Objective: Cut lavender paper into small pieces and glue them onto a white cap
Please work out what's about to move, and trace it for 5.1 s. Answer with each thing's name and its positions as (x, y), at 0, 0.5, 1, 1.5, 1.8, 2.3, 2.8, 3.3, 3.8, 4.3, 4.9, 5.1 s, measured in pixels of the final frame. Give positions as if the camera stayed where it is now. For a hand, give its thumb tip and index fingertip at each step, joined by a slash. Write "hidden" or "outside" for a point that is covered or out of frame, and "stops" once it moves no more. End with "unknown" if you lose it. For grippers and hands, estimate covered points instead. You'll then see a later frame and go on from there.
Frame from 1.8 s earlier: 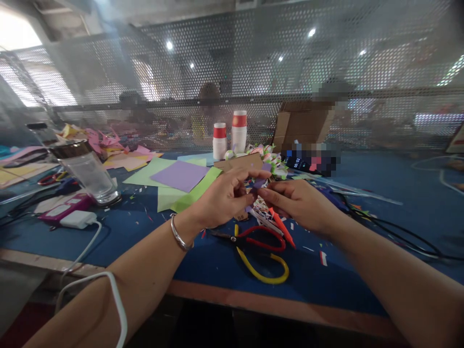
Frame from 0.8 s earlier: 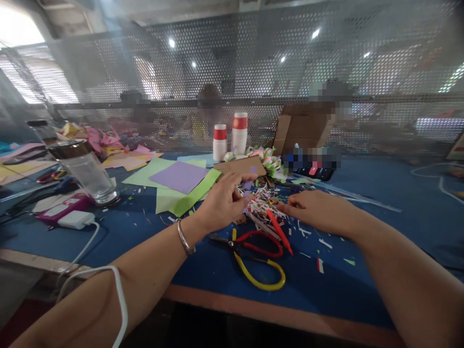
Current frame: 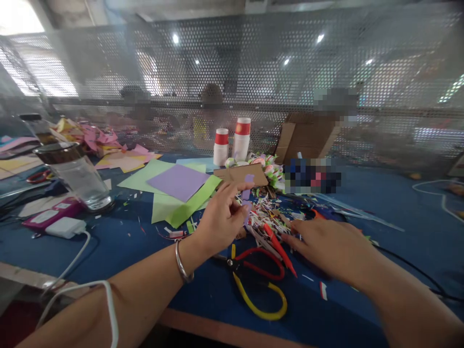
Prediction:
red and yellow scissors: (255, 276) (255, 276) (255, 276) (255, 276) (255, 276) (255, 276) (255, 276) (255, 276) (260, 283) (307, 226) (302, 239) (302, 239)
orange pen-shaped tool: (280, 249) (268, 237) (281, 212) (267, 225) stops
lavender paper scrap: (247, 193) (251, 177) (234, 182) (233, 184) (240, 192) (250, 212) (255, 226) (254, 227) stops
left hand: (246, 207)/(254, 188) (251, 193)/(262, 172) (234, 199)/(242, 180) (234, 198)/(240, 176) (242, 211)/(254, 191) (249, 228)/(267, 206) (252, 218)/(258, 210) (247, 221)/(253, 225) (243, 207)/(250, 207) (249, 209)/(255, 211) (240, 229)/(251, 226) (229, 211)/(235, 215)
right hand: (288, 234)/(294, 235) (270, 234)/(277, 241) (280, 215)/(286, 217) (267, 219)/(274, 224) (262, 234)/(264, 235) (256, 228)/(254, 228) (262, 224)/(265, 229) (261, 247)/(264, 247) (279, 293)/(277, 285) (310, 226)/(317, 228) (283, 223)/(287, 224) (273, 229)/(275, 231)

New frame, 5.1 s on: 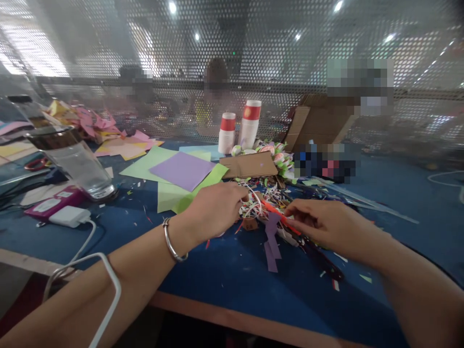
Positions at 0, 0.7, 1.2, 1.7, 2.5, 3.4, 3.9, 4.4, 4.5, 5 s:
orange pen-shaped tool: (280, 216) (280, 216) (280, 216) (280, 216) (280, 216) (280, 216) (284, 204) (303, 193) (304, 193) (294, 217)
rounded lavender paper pieces: (272, 256) (272, 256) (272, 256) (272, 257) hidden (263, 257) (261, 256) (274, 266) (272, 265) (263, 261)
left hand: (239, 201)/(245, 206) (254, 216)/(259, 215) (257, 215)/(270, 209) (270, 234)/(272, 235) (267, 268)/(265, 257) (258, 260)/(262, 251) (247, 250)/(255, 256) (258, 273)/(262, 267) (267, 270)/(273, 262) (265, 207)/(270, 209)
right hand: (285, 220)/(286, 223) (274, 216)/(273, 214) (275, 219)/(273, 219) (274, 217)/(276, 219) (280, 209)/(280, 212) (285, 223)/(279, 212) (291, 210)/(281, 208) (306, 189)/(299, 191) (306, 188)/(299, 190) (285, 208)/(278, 210)

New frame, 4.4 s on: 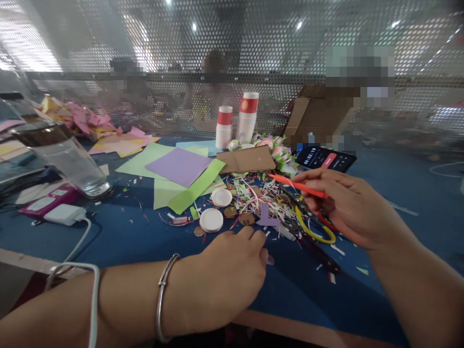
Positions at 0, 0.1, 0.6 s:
orange pen-shaped tool: (299, 187) (299, 186) (288, 211)
rounded lavender paper pieces: (270, 260) (267, 259) (258, 256)
left hand: (254, 267)/(259, 261) (263, 265)/(269, 256) (261, 201)/(266, 203)
right hand: (303, 182)/(296, 184) (303, 181)/(296, 184) (281, 202)/(273, 204)

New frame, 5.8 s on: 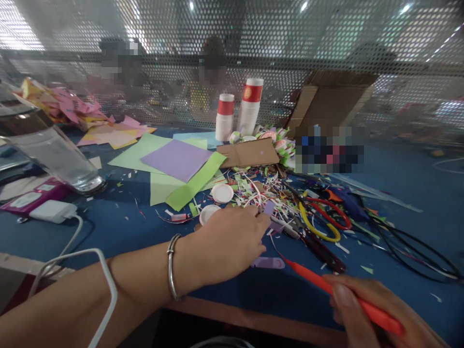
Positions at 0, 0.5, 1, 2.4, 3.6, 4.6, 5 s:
orange pen-shaped tool: hidden hidden (314, 276) (298, 273) (303, 277) (308, 275) (314, 274)
left hand: (265, 248)/(259, 236) (270, 262)/(264, 239) (272, 256)/(268, 241) (266, 253)/(264, 236) (264, 254)/(262, 240) (271, 258)/(263, 240) (271, 262)/(265, 236)

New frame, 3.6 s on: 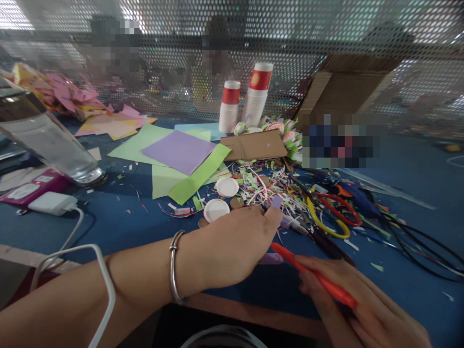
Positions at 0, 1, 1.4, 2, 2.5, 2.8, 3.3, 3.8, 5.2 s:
orange pen-shaped tool: (314, 275) (320, 274) (327, 275) (326, 226) (318, 254) stops
round white cap: (217, 211) (217, 211) (217, 211) (219, 211) (221, 211) (222, 209) (253, 180) (255, 175) (253, 172)
left hand: (272, 250)/(269, 236) (280, 255)/(270, 235) (280, 259)/(273, 232) (266, 235)/(269, 219) (228, 220)/(218, 203) (219, 216)/(214, 207) (254, 194)/(263, 169) (251, 178)/(258, 157) (255, 180)/(266, 155)
right hand: (308, 279)/(297, 261) (313, 275)/(299, 258) (324, 277)/(312, 260) (327, 233)/(317, 217) (316, 222)/(306, 211) (285, 201)/(278, 198) (270, 186)/(263, 187) (277, 184)/(273, 190) (283, 190)/(276, 191)

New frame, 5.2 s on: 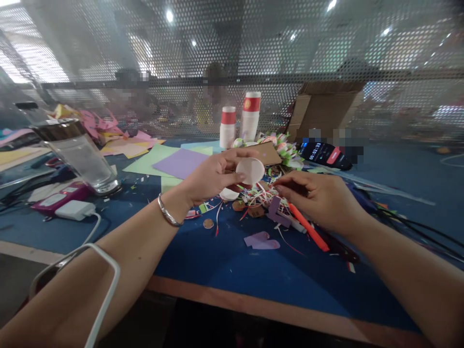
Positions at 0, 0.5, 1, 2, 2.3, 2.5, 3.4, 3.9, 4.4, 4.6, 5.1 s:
round white cap: (249, 171) (252, 169) (243, 158) (239, 152) (243, 154) (244, 155) (241, 162) (248, 165) (246, 165) (248, 167) (241, 152)
round white cap: (229, 193) (229, 193) (229, 193) (228, 192) (228, 191) (235, 184) (261, 154) (253, 160) (254, 165) (257, 168) (264, 161)
left hand: (251, 177)/(258, 157) (258, 188)/(261, 157) (252, 168)/(242, 153) (252, 163)/(235, 147) (254, 163)/(238, 149) (255, 163)/(240, 151) (251, 178)/(237, 153) (257, 172)/(248, 157) (248, 180)/(248, 150) (249, 182)/(250, 152) (239, 153)/(236, 144)
right hand: (277, 187)/(273, 190) (279, 185)/(275, 186) (278, 185)/(273, 187) (237, 198)/(236, 200) (236, 197)/(235, 199) (247, 191)/(244, 191) (272, 166)/(267, 170) (258, 179)/(255, 178) (268, 171)/(263, 170) (270, 168)/(266, 158) (271, 162)/(273, 156)

